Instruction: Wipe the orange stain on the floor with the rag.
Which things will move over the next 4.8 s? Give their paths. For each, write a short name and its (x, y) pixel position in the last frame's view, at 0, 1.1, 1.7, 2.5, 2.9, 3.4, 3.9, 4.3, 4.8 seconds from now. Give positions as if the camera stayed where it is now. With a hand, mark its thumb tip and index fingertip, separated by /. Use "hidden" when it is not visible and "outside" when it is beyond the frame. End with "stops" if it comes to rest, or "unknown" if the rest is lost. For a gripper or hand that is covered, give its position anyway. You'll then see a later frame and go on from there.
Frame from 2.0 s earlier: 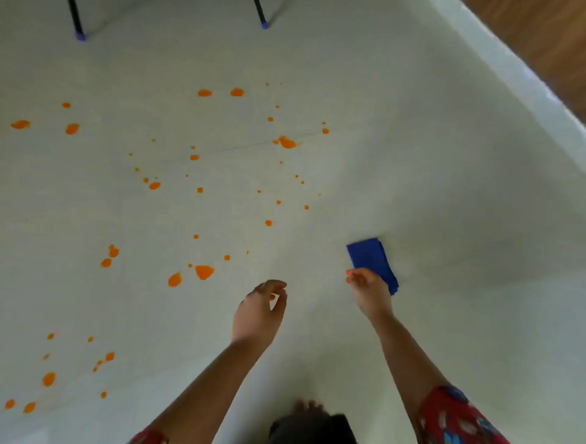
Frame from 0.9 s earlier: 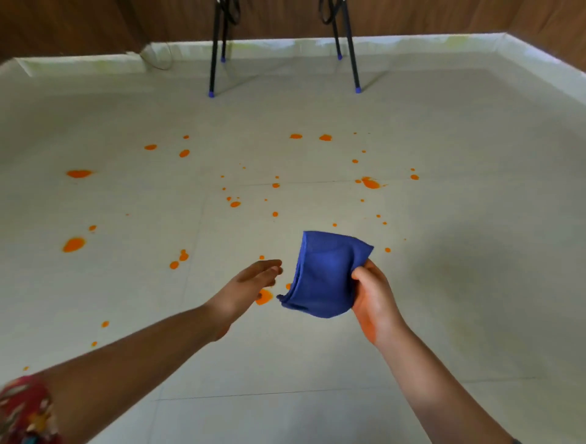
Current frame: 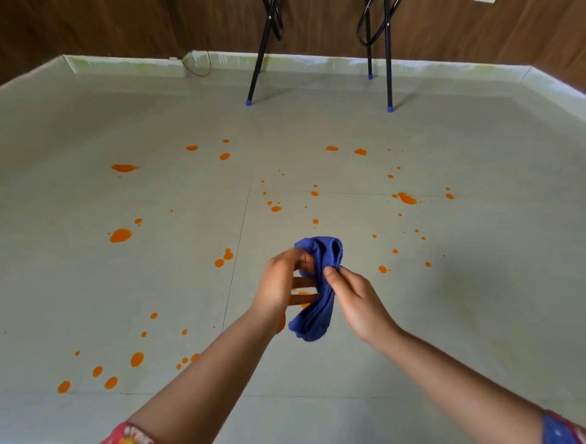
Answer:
blue rag: (320, 286) (220, 376) (224, 436) (197, 372) (164, 357) (113, 367) (116, 376) (66, 400) (117, 394)
left hand: (310, 250)/(318, 265) (123, 418)/(129, 399) (83, 436)/(74, 410) (76, 430)/(64, 404) (23, 442)/(6, 423) outside outside outside outside
right hand: (323, 264)/(307, 274) (220, 423)/(236, 414) outside/(189, 418) (177, 371)/(184, 343) (144, 364)/(145, 338) (94, 383)/(83, 367) (101, 398)/(77, 390) (50, 426)/(28, 418) (96, 416)/(82, 397)

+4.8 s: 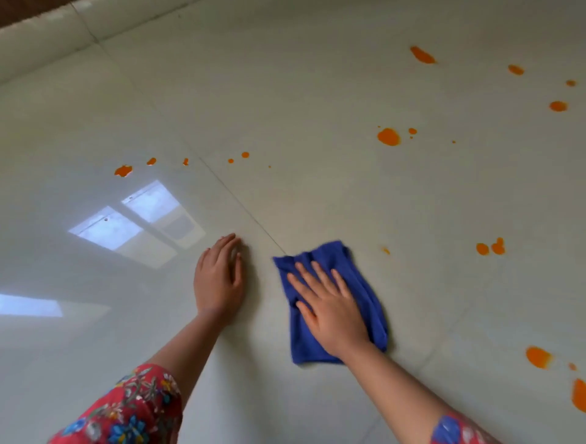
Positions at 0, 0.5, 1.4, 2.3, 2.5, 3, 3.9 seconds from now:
blue rag: (330, 303) (427, 356) (449, 338) (387, 279) (312, 278) (256, 254) (164, 212)
left hand: (235, 256)/(237, 241) (341, 305)/(336, 283) (296, 298)/(299, 284) (287, 232)/(302, 212) (264, 229)/(275, 205) (135, 243)/(137, 216) (56, 228)/(53, 216)
right hand: (301, 301)/(297, 273) (398, 344)/(397, 311) (421, 331)/(408, 302) (368, 252)/(388, 234) (283, 280)/(282, 252) (234, 269)/(217, 249) (137, 219)/(135, 203)

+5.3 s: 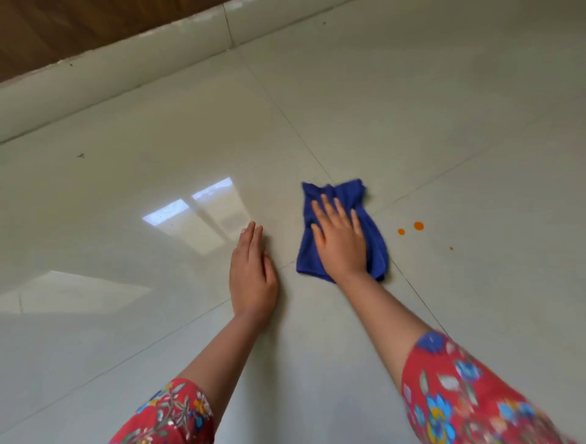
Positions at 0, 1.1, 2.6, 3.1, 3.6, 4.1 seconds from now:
blue rag: (341, 233) (376, 294) (463, 212) (469, 218) (473, 232) (507, 259)
left hand: (263, 256)/(258, 228) (279, 255)/(275, 231) (366, 259)/(355, 223) (364, 260)/(355, 224) (367, 259)/(356, 223) (366, 261)/(361, 227)
right hand: (318, 226)/(321, 207) (348, 290)/(348, 259) (439, 201)/(447, 181) (440, 212)/(437, 190) (445, 225)/(446, 201) (475, 247)/(480, 222)

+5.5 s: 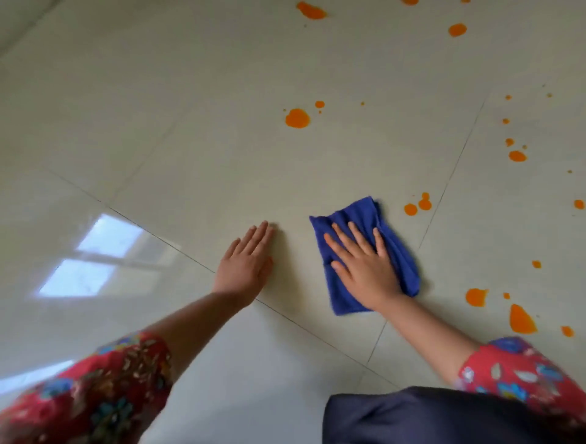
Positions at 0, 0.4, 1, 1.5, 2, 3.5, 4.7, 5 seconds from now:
blue rag: (363, 256) (392, 254) (448, 228) (427, 227) (405, 275) (526, 360) (531, 275) (570, 332)
left hand: (269, 258)/(270, 227) (322, 269)/(308, 239) (356, 252)/(350, 222) (355, 251)/(348, 222) (353, 247)/(348, 220) (428, 287)/(432, 254) (436, 281)/(441, 253) (416, 254)/(416, 226)
right hand: (335, 259)/(331, 231) (365, 252)/(365, 230) (424, 216)/(435, 197) (405, 218)/(416, 197) (382, 272)/(383, 244) (496, 341)/(512, 316) (515, 257)/(524, 239) (542, 313)/(550, 291)

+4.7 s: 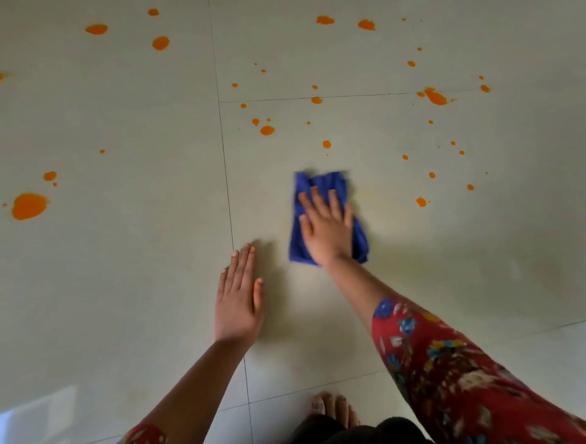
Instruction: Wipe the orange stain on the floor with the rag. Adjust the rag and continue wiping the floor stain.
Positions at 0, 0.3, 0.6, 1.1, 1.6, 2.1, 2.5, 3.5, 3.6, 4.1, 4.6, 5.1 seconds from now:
blue rag: (326, 219) (370, 244) (269, 262) (253, 209) (265, 216) (326, 220) (357, 225) (256, 237) (241, 220) (198, 189) (125, 242) (64, 270)
left hand: (258, 279)/(251, 250) (227, 268)/(218, 240) (210, 265)/(200, 239) (195, 274)/(178, 244) (196, 267)/(183, 241) (250, 278)/(234, 256) (269, 275)/(257, 252) (218, 218)/(230, 224) (219, 196)/(232, 209) (144, 179)/(149, 173) (52, 263)/(48, 253) outside
right hand: (306, 214)/(307, 194) (348, 242)/(345, 221) (246, 267)/(238, 242) (227, 211)/(224, 189) (239, 221)/(237, 197) (303, 218)/(304, 198) (335, 225)/(332, 206) (252, 201)/(243, 209) (237, 204)/(233, 211) (211, 148)/(205, 135) (150, 222)/(142, 221) (90, 229)/(58, 216)

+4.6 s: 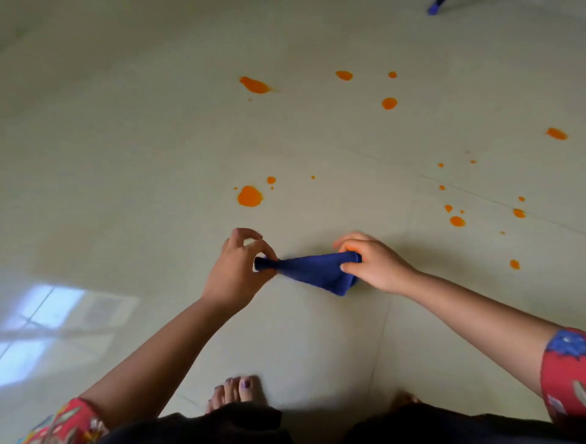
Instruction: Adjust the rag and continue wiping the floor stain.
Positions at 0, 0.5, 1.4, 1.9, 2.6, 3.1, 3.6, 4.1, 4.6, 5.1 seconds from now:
blue rag: (316, 271) (264, 268) (258, 225) (291, 196) (307, 185) (340, 185) (352, 175) (329, 155) (273, 196) (234, 236)
left hand: (273, 267)/(275, 259) (200, 221)/(198, 205) (190, 217)/(188, 196) (188, 217)/(186, 195) (193, 219)/(187, 195) (200, 219)/(194, 196) (201, 218)/(195, 196) (200, 220)/(194, 197) (194, 217)/(187, 195) (170, 221)/(163, 197)
right hand: (344, 267)/(341, 265) (296, 246)/(278, 224) (244, 234)/(244, 211) (273, 204)/(280, 186) (290, 190)/(290, 174) (322, 185)/(328, 169) (334, 177)/(340, 161) (311, 160)/(321, 146) (270, 213)/(252, 202) (225, 255)/(208, 236)

